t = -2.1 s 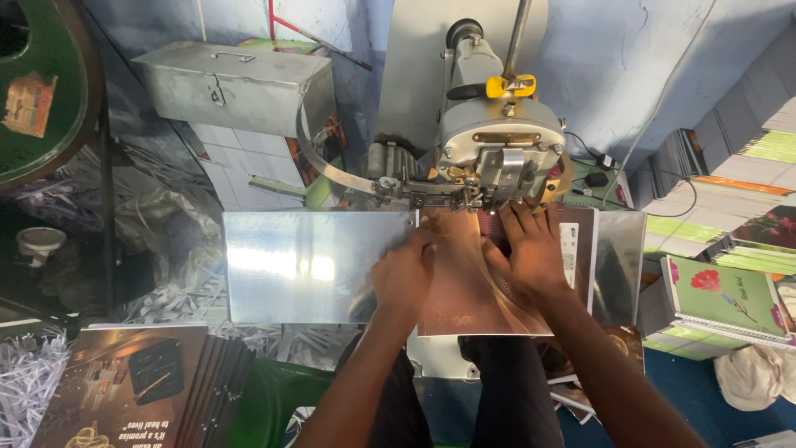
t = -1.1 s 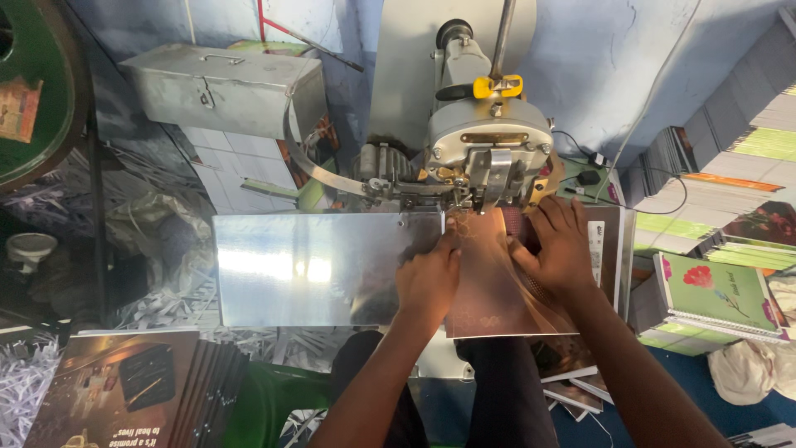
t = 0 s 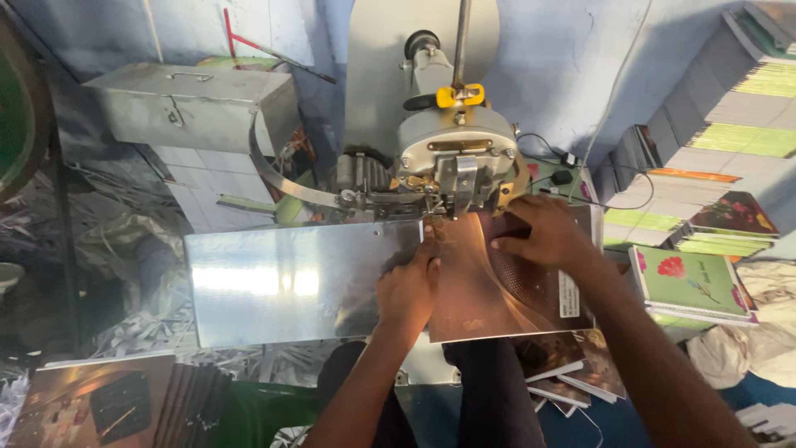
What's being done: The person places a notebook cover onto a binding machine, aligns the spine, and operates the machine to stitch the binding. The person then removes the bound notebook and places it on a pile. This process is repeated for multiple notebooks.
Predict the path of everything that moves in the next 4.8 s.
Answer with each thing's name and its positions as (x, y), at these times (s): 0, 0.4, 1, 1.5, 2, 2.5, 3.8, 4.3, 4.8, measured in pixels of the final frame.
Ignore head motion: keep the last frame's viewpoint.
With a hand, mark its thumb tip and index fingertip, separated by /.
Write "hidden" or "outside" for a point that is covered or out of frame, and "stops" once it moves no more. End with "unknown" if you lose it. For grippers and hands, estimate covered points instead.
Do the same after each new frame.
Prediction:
brown noteX notebook: (510, 274) (519, 274) (549, 271) (583, 256) (666, 195) (616, 240) (573, 251) (581, 259) (590, 266)
left hand: (437, 264)/(430, 230) (449, 277)/(438, 227) (460, 296)/(458, 250) (506, 300)/(483, 248) (563, 298)/(550, 263) (555, 267)/(556, 262) (524, 246)/(530, 255) (522, 246)/(530, 256) (517, 229)/(524, 240)
right hand: (499, 246)/(504, 207) (532, 252)/(516, 204) (569, 248)/(560, 205) (618, 249)/(618, 216) (693, 235)/(721, 222) (603, 264)/(600, 236) (598, 299)/(633, 277) (631, 319)/(620, 312) (632, 332)/(631, 320)

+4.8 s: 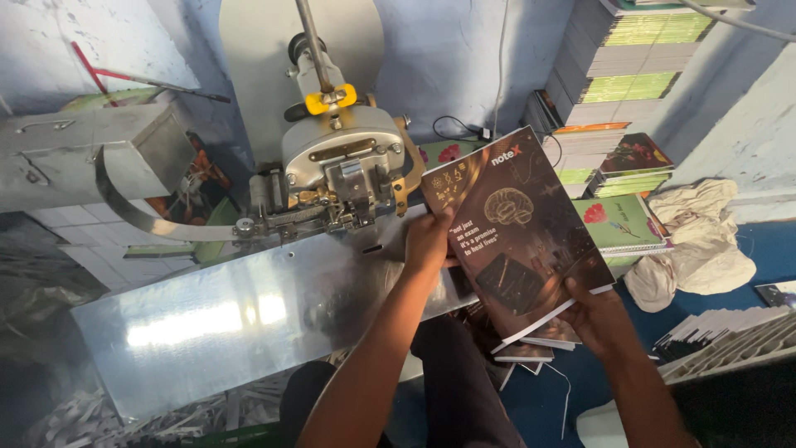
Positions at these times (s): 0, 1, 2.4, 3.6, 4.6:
brown noteX notebook: (516, 234) (585, 235) (534, 299) stops
left hand: (447, 212)/(457, 221) (456, 222)/(460, 229) (460, 228)/(462, 229) (372, 272)/(375, 263) (174, 433)/(145, 416)
right hand: (571, 283)/(569, 273) (611, 285)/(618, 276) (604, 209)/(600, 214) (391, 256)/(385, 233) (386, 264)/(375, 236)

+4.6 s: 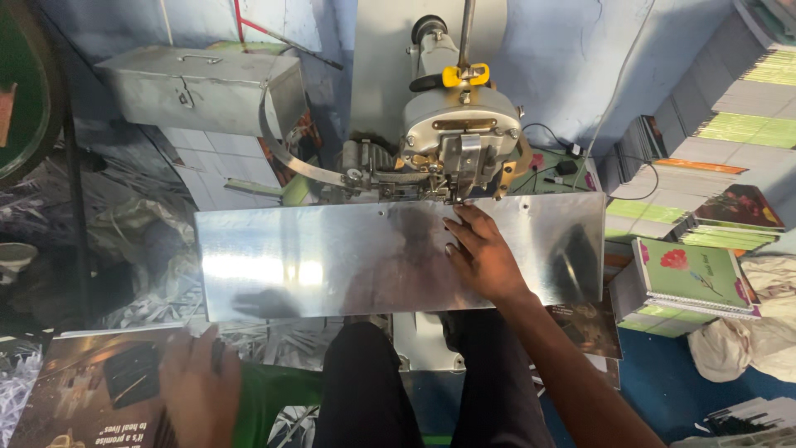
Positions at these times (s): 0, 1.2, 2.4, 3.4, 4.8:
brown noteX notebook: (102, 391) (97, 424) (172, 295) (272, 292) (304, 283)
left hand: (232, 347)/(213, 325) (193, 376)/(158, 364) (199, 316)/(201, 279) (321, 345)/(287, 292) (249, 263)/(234, 219)
right hand: (450, 250)/(446, 221) (452, 246)/(449, 218) (312, 219)/(307, 232) (350, 260)/(341, 238) (389, 250)/(380, 226)

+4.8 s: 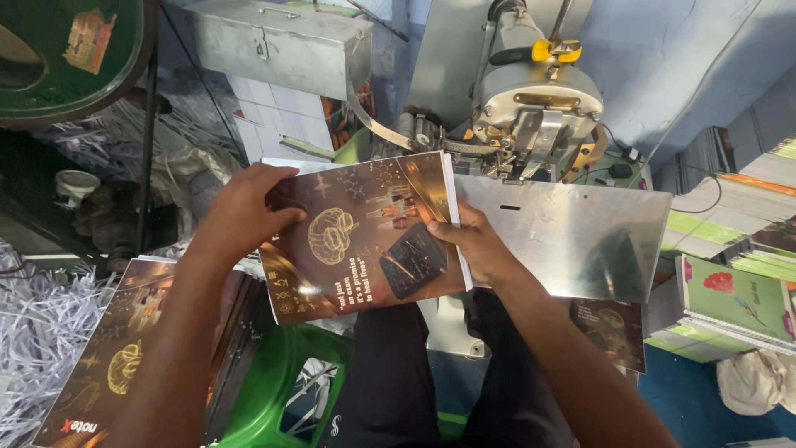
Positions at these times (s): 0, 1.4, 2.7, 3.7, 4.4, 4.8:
brown noteX notebook: (361, 236) (362, 228) (240, 196) (264, 200) (318, 220) (338, 226)
left hand: (301, 216)/(292, 171) (267, 229)/(268, 220) (199, 269)/(190, 246) (144, 150)/(173, 164) (248, 170)/(246, 166) (267, 179)/(261, 178)
right hand: (431, 225)/(425, 201) (440, 224)/(430, 196) (377, 215)/(373, 176) (357, 210)/(353, 207) (393, 196)/(386, 198) (402, 197)/(420, 224)

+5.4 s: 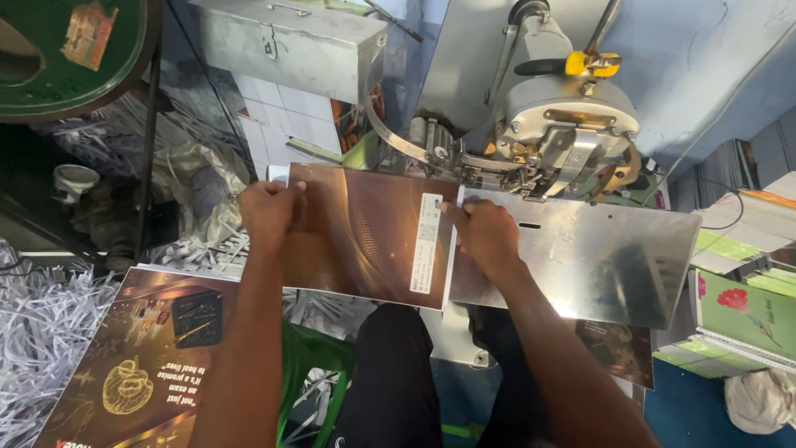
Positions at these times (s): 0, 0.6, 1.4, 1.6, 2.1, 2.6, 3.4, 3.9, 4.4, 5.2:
brown noteX notebook: (368, 235) (403, 239) (447, 245) (456, 245) (464, 245) (464, 246) (475, 247) (499, 250) (516, 252) (520, 254)
left hand: (300, 185)/(284, 194) (337, 192)/(322, 200) (382, 197)/(365, 199) (389, 198)/(372, 198) (399, 200)/(381, 200) (399, 195)/(381, 199) (407, 205)/(406, 187) (431, 212)/(434, 190) (445, 213)/(449, 193) (451, 218)/(452, 194)
right hand: (443, 205)/(458, 232) (481, 210)/(494, 234) (528, 216)/(539, 237) (536, 220)/(557, 236) (544, 224)/(553, 192) (545, 223)/(553, 193) (555, 223)/(562, 192) (580, 227)/(591, 198) (598, 229)/(607, 198) (600, 231)/(610, 202)

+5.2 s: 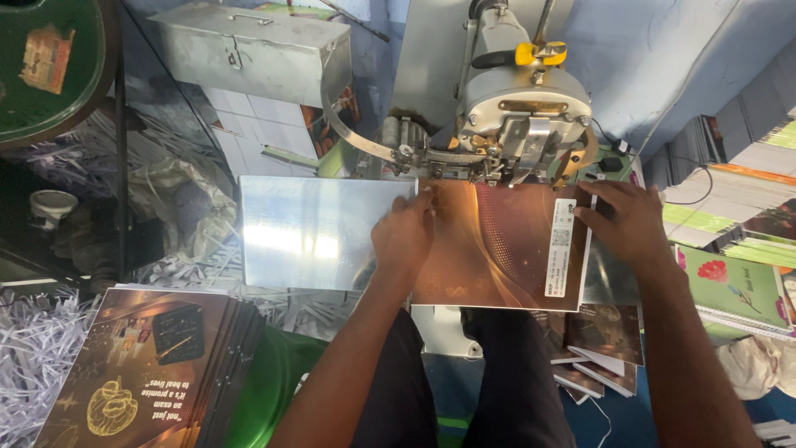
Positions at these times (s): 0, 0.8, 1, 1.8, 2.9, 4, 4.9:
brown noteX notebook: (501, 244) (515, 246) (524, 246) (547, 247) (554, 248) (571, 251) (662, 229)
left hand: (430, 213)/(430, 189) (442, 219)/(445, 196) (448, 219)/(453, 191) (474, 224)/(475, 198) (481, 224)/(481, 198) (495, 256)/(494, 201) (586, 282)/(578, 220)
right hand: (577, 215)/(584, 186) (528, 204)/(541, 176) (517, 211)/(523, 180) (543, 213)/(546, 182) (549, 213)/(556, 189) (594, 230)/(589, 178) (708, 234)/(727, 210)

